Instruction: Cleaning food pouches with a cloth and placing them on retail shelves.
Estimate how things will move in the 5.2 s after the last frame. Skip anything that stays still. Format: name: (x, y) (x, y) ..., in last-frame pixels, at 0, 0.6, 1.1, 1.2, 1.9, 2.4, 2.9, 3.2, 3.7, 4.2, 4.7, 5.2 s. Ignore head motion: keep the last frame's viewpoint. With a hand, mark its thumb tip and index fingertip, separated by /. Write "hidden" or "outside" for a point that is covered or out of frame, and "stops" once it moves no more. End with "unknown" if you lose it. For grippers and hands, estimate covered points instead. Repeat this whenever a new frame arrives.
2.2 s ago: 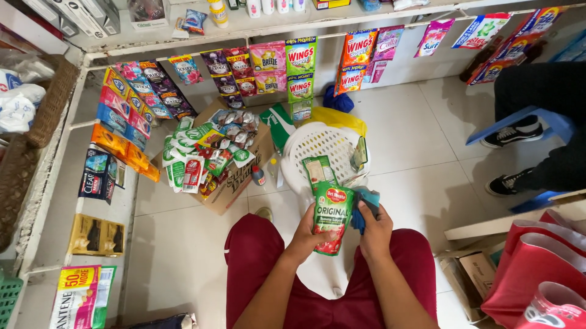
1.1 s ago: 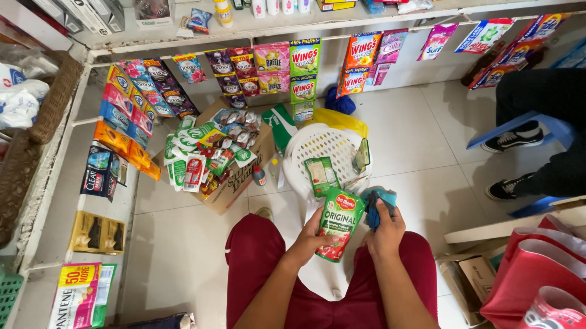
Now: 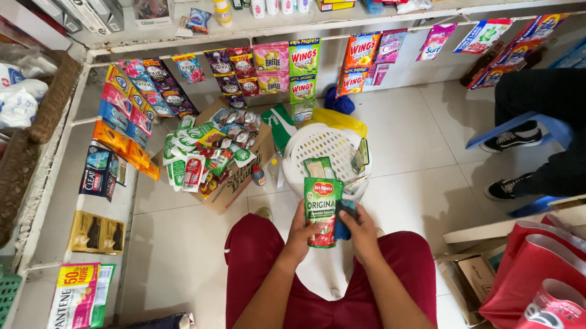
green Del Monte tomato sauce pouch: (322, 212) (322, 211) (326, 208) (326, 207) (331, 206) (340, 213) (339, 213) (325, 203) (320, 205) (315, 200) (322, 210) (323, 205)
blue and grey cloth: (344, 219) (343, 220) (347, 218) (348, 217) (355, 213) (369, 211) (373, 208) (348, 216) (339, 213) (309, 231) (346, 204) (324, 214)
left hand: (324, 226)/(313, 196) (325, 227)/(312, 196) (334, 227)/(312, 195) (337, 231)/(312, 195) (343, 241)/(316, 194) (347, 250)/(327, 199) (344, 246)/(322, 198) (338, 233)/(311, 191) (329, 223)/(319, 193) (303, 204)/(325, 201) (309, 209)/(327, 204) (312, 206)/(320, 198)
right hand: (342, 213)/(348, 199) (331, 215)/(338, 204) (336, 212)/(345, 202) (337, 211)/(346, 201) (342, 207)/(353, 195) (359, 201)/(370, 194) (372, 198)/(377, 200) (338, 211)/(343, 199) (331, 219)/(336, 198) (313, 247)/(310, 224) (338, 213)/(350, 193) (324, 231)/(319, 216)

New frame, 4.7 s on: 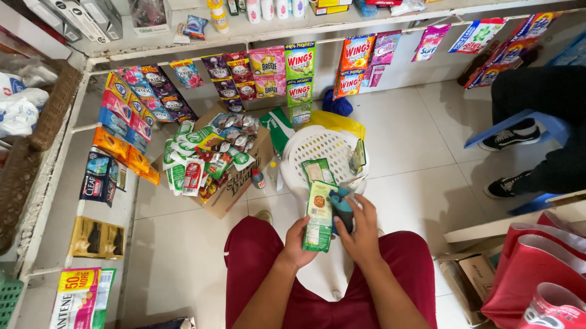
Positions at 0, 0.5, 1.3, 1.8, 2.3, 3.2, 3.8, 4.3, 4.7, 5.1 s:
green Del Monte tomato sauce pouch: (320, 217) (321, 211) (323, 219) (326, 224) (316, 218) (323, 222) (281, 200) (288, 201) (292, 189) (302, 193)
blue and grey cloth: (342, 209) (322, 220) (349, 211) (353, 214) (368, 204) (346, 225) (312, 241) (302, 251) (305, 251) (348, 164)
left hand: (307, 216)/(324, 210) (309, 213)/(317, 205) (317, 218)/(322, 204) (322, 225)/(325, 208) (308, 221)/(312, 203) (331, 236)/(322, 213) (282, 206)/(292, 196) (293, 211)/(286, 195) (298, 195)/(290, 187) (310, 207)/(297, 186)
right hand: (336, 219)/(346, 198) (321, 238)/(317, 223) (349, 211)/(351, 203) (350, 211)/(351, 204) (377, 200)/(375, 201) (343, 215)/(343, 214) (312, 244)/(312, 224) (303, 257)/(302, 225) (301, 257)/(297, 225) (345, 158)/(354, 147)

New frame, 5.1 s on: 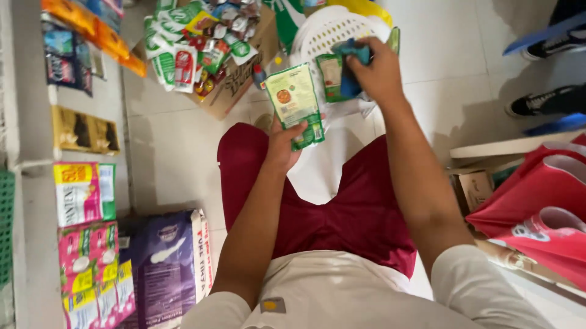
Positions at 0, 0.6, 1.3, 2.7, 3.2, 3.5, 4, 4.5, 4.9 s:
green Del Monte tomato sauce pouch: (296, 106) (91, 195) hidden hidden hidden hidden hidden hidden hidden
blue and grey cloth: (352, 66) (397, 122) stops
left hand: (305, 122)/(289, 98) (140, 167)/(121, 142) unknown
right hand: (348, 59)/(360, 42) (171, 202)/(159, 145) unknown

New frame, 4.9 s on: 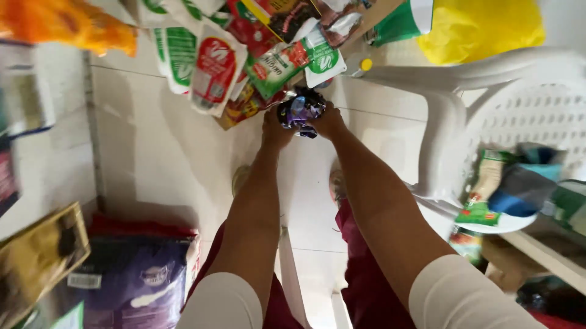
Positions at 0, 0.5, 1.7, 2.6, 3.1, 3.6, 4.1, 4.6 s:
black and purple soft pack: (301, 111) (297, 129) hidden hidden hidden hidden hidden hidden
left hand: (298, 125)/(278, 103) (297, 132)/(287, 126) unknown
right hand: (302, 120)/(322, 106) (311, 129)/(319, 109) unknown

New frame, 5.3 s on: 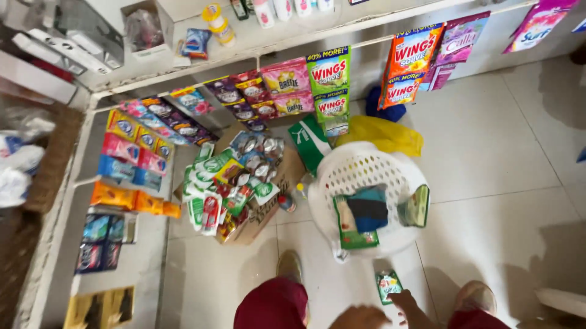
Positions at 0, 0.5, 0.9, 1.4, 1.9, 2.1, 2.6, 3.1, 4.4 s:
blue and grey cloth: (368, 209) (368, 209) (368, 209) (368, 209) (368, 209) (385, 189) (396, 258) (393, 296) (380, 305)
small green Del Monte pineapple tidbits pouch: (388, 286) (388, 286) (378, 276) (361, 292) (345, 246) (346, 277) (351, 294) (369, 326) outside
right hand: (385, 295)/(398, 293) (373, 247)/(383, 250) (373, 286)/(378, 273) (365, 290)/(360, 271) (374, 222)/(379, 209) (378, 198)/(389, 177) (390, 271)/(394, 260) outside/(368, 308) outside/(369, 297)

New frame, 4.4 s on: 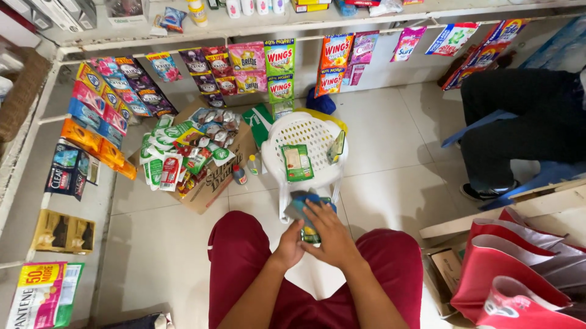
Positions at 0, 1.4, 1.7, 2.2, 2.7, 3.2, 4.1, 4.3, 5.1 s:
blue and grey cloth: (309, 207) (315, 215) (332, 207) (316, 207) (316, 216) (313, 226) (314, 220) (312, 224) (327, 209)
small green Del Monte pineapple tidbits pouch: (309, 222) (306, 204) (318, 222) (311, 220) (311, 216) (310, 211) (322, 213) (312, 208) (317, 225)
left hand: (301, 218)/(312, 212) (297, 206)/(305, 202) (311, 215)/(319, 209) (302, 213)/(308, 211) (300, 208)/(310, 207) (293, 207)/(306, 208) (296, 202)/(310, 207) (295, 201)/(310, 206) (309, 206)/(322, 213)
right hand: (299, 245)/(303, 209) (327, 225)/(319, 217) (324, 218)/(332, 217) (320, 227)/(312, 214) (320, 225)/(320, 215) (315, 232)/(315, 223) (318, 230)/(319, 221) (320, 231)/(321, 221) (326, 216)/(331, 204)

